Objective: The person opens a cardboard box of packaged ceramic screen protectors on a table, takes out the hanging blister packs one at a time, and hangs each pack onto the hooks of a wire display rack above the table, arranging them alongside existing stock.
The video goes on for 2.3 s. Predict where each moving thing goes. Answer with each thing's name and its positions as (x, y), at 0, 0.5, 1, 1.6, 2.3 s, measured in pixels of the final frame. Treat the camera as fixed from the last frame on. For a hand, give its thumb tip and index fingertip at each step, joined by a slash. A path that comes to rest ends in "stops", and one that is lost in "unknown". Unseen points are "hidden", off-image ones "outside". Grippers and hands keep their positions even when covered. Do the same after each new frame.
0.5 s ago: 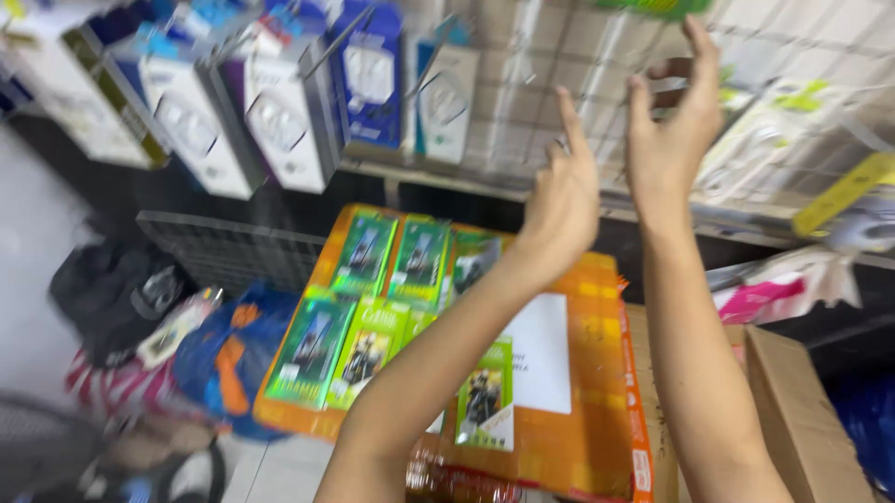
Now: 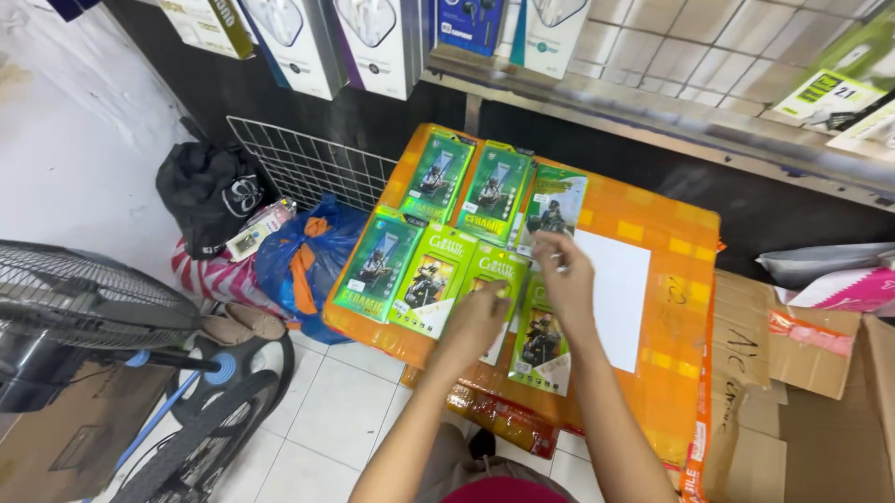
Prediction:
dark green ceramic screen protector pack: (378, 264) (378, 264) (379, 248) (380, 254) (419, 231)
left hand: (508, 302)/(503, 283) (351, 257)/(347, 247) (364, 245)/(356, 230) (370, 251)/(356, 224) (389, 234)/(395, 206)
right hand: (541, 251)/(537, 236) (426, 275)/(421, 270) (395, 261)/(417, 243) (392, 270)/(413, 246) (439, 250)/(455, 234)

